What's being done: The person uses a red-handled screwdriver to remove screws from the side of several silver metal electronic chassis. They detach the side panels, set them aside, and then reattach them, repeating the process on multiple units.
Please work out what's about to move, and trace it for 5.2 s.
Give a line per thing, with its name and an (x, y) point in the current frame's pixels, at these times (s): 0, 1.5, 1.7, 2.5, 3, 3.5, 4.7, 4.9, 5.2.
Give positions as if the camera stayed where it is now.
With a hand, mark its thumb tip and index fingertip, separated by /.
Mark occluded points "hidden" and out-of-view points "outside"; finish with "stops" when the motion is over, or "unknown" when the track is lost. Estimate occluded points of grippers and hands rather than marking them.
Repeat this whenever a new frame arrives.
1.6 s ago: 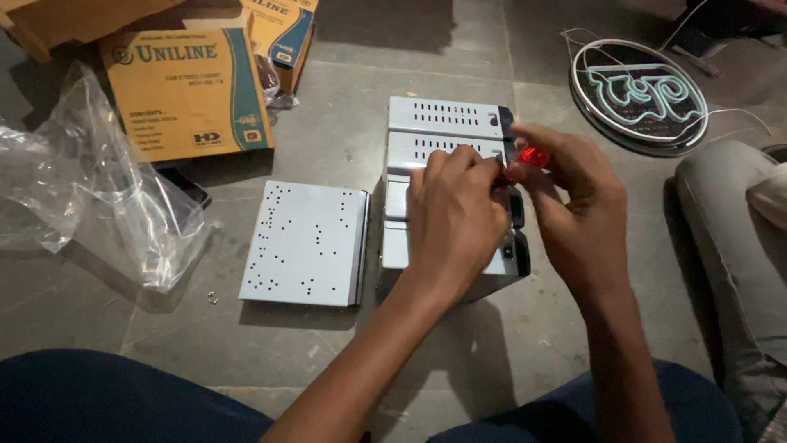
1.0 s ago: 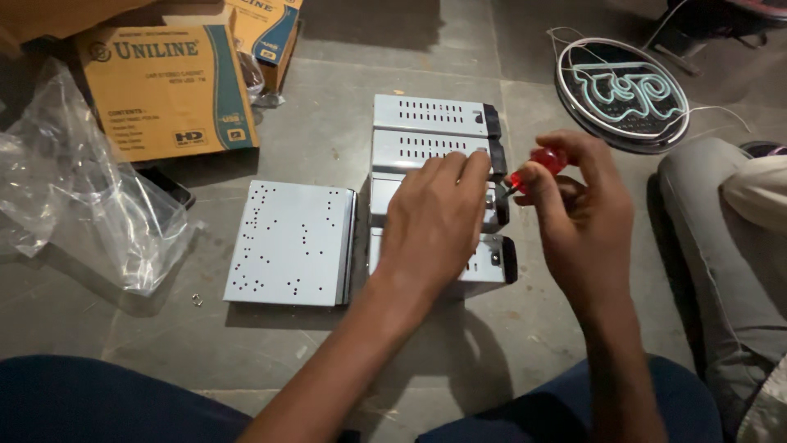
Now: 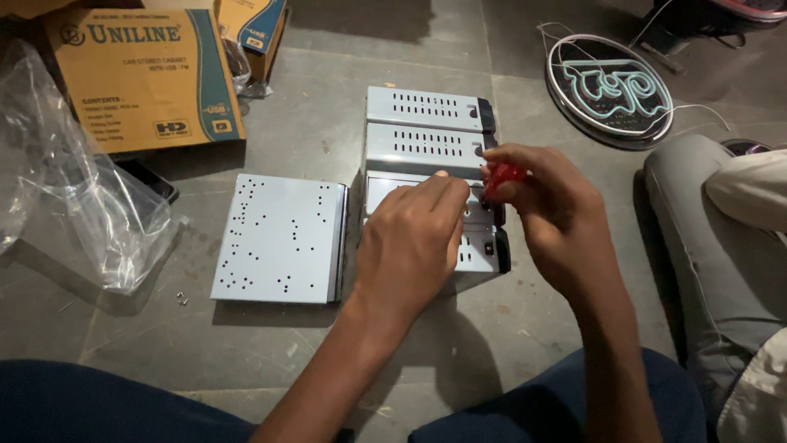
red-handled screwdriver: (502, 178) (500, 182) (502, 173) (506, 177) (500, 182) (504, 178) (518, 178) stops
left hand: (457, 213)/(458, 197) (457, 208)/(454, 195) (458, 208)/(456, 193) (456, 209)/(453, 198) (456, 206)/(455, 193) (461, 209)/(455, 199) (469, 215)/(482, 190) (469, 209)/(483, 193) (468, 209)/(477, 197)
right hand: (511, 194)/(490, 158) (488, 189)/(476, 154) (493, 186)/(484, 146) (485, 177)/(497, 148) (487, 193)/(480, 151) (487, 183)/(487, 142) (497, 192)/(496, 152) (503, 195)/(508, 139) (503, 190)/(508, 147)

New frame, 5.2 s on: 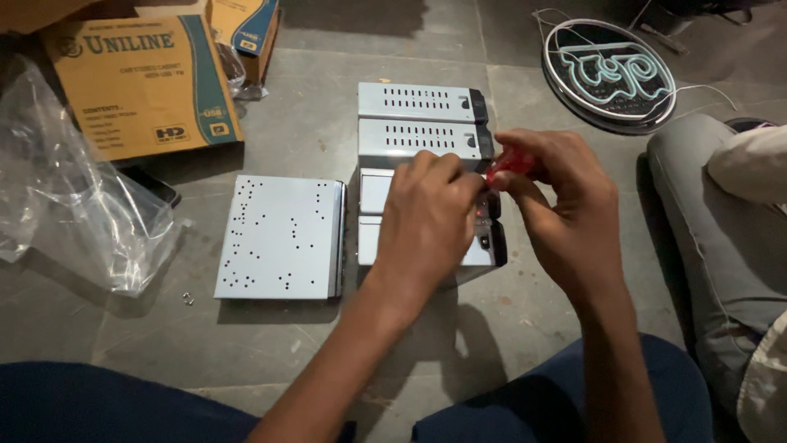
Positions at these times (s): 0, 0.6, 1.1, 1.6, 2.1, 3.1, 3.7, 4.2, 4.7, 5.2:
red-handled screwdriver: (509, 166) (537, 159) (578, 159) (563, 166) (547, 163) (516, 200) (510, 201) (492, 201) (508, 200) (506, 193)
left hand: (465, 198)/(473, 186) (480, 200)/(479, 189) (472, 209)/(474, 191) (164, 263)/(166, 243) (197, 268)/(197, 259) (400, 216)/(384, 177) (439, 274)/(463, 227) (439, 272)/(461, 229) (445, 271)/(468, 228) (450, 272)/(473, 226)
right hand: (498, 177)/(500, 134) (536, 149)/(529, 138) (590, 136)/(595, 125) (589, 158)/(569, 147) (566, 154)/(565, 127) (507, 209)/(519, 171) (508, 215)/(514, 165) (482, 217)/(472, 177) (493, 208)/(492, 157) (492, 206)/(484, 161)

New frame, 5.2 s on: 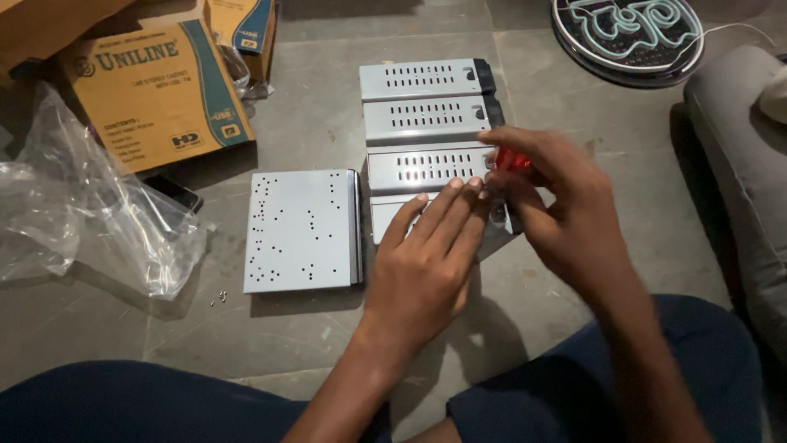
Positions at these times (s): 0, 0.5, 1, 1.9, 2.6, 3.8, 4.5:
red-handled screwdriver: (510, 162) (513, 170) (518, 176) (512, 175) (524, 161) (562, 180) (566, 192)
left hand: (462, 248)/(481, 200) (462, 252)/(480, 202) (462, 252)/(482, 199) (482, 230)/(475, 188) (488, 203)/(490, 180) (504, 190)/(483, 187) (503, 191)/(485, 182)
right hand: (498, 178)/(485, 132) (509, 178)/(494, 130) (515, 194)/(493, 143) (492, 190)/(489, 142) (516, 181)/(505, 135) (550, 174)/(570, 148) (569, 179)/(583, 167)

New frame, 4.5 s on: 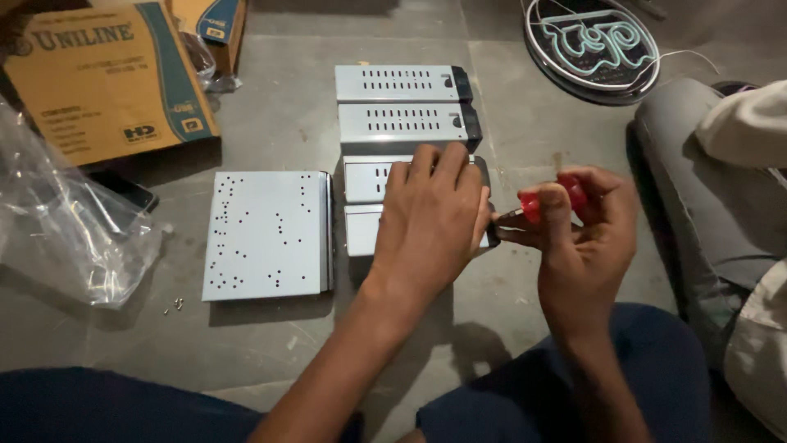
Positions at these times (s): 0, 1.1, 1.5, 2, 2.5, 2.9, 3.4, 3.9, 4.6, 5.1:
red-handled screwdriver: (547, 199) (521, 192) (509, 191) (492, 192) (485, 204) (491, 194) (488, 199) (501, 197) (493, 199) (487, 198)
left hand: (484, 196)/(467, 187) (466, 168)/(444, 170) (454, 161)/(434, 163) (453, 154)/(432, 161) (445, 147)/(429, 157) (444, 147)/(428, 158) (444, 146)/(427, 159) (448, 149)/(432, 158) (450, 146)/(435, 150) (437, 173)/(437, 149)
right hand: (551, 186)/(564, 174) (504, 191)/(524, 160) (489, 189)/(509, 159) (478, 206)/(485, 164) (483, 215)/(461, 178) (474, 209)/(474, 167) (485, 209)/(480, 163) (481, 208)/(489, 162) (468, 210)/(477, 165) (484, 219)/(482, 177)

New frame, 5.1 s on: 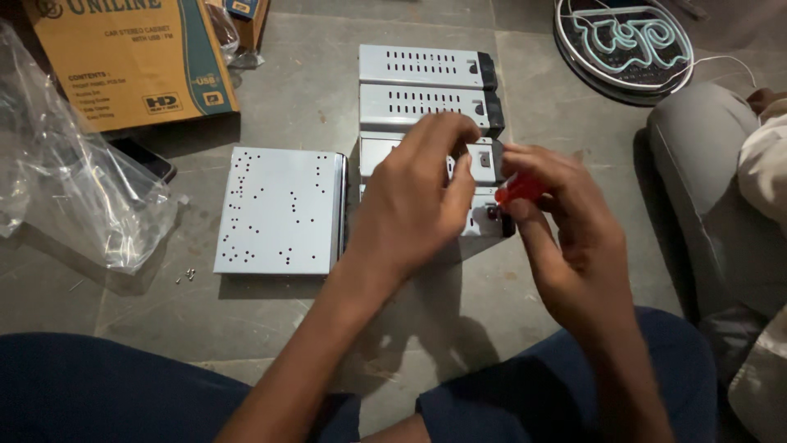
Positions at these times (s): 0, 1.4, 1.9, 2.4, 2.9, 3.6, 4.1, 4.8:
red-handled screwdriver: (519, 190) (561, 194) (554, 207) (586, 197) (592, 202) hidden hidden hidden
silver vented metal chassis: (435, 220) (435, 220) (435, 220) (435, 220) (435, 220) (435, 220) (437, 222) (472, 315)
left hand: (467, 160)/(470, 135) (475, 215)/(483, 205) (395, 95)/(368, 90) (178, 241)/(171, 249) (194, 248)/(186, 247) (182, 194)/(158, 180) (359, 188)/(362, 242) (407, 350)/(381, 285)
right hand: (514, 211)/(516, 167) (558, 198)/(577, 162) (559, 199)/(575, 171) (588, 191)/(602, 164) (591, 196)/(611, 167) (536, 209)/(525, 215) (498, 218)/(474, 251) (525, 290)/(505, 265)

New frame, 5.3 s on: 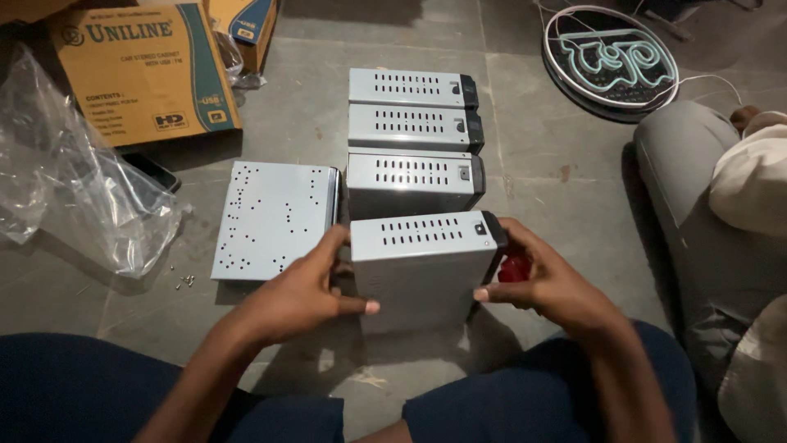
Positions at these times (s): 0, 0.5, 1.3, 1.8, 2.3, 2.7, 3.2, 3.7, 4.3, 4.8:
red-handled screwdriver: (514, 267) (514, 267) (512, 210) (492, 213) (478, 221) (481, 218) (471, 220) (462, 218) (469, 217) (477, 221)
silver vented metal chassis: (423, 263) (418, 246) stops
left hand: (384, 306)/(367, 232) (362, 280)/(345, 225) (455, 308)/(455, 231) (436, 297)/(450, 233) (430, 290)/(449, 238) (427, 289)/(449, 236) (423, 291)/(448, 243) (420, 286)/(448, 238) stops
right hand: (480, 298)/(478, 229) (470, 280)/(467, 222) (498, 216)/(522, 179) (482, 221)/(506, 180) (472, 231)/(479, 191) (469, 233)/(480, 185) (467, 222)/(470, 179) (472, 234)/(466, 178) (472, 233)/(475, 179) (476, 233)/(486, 186)

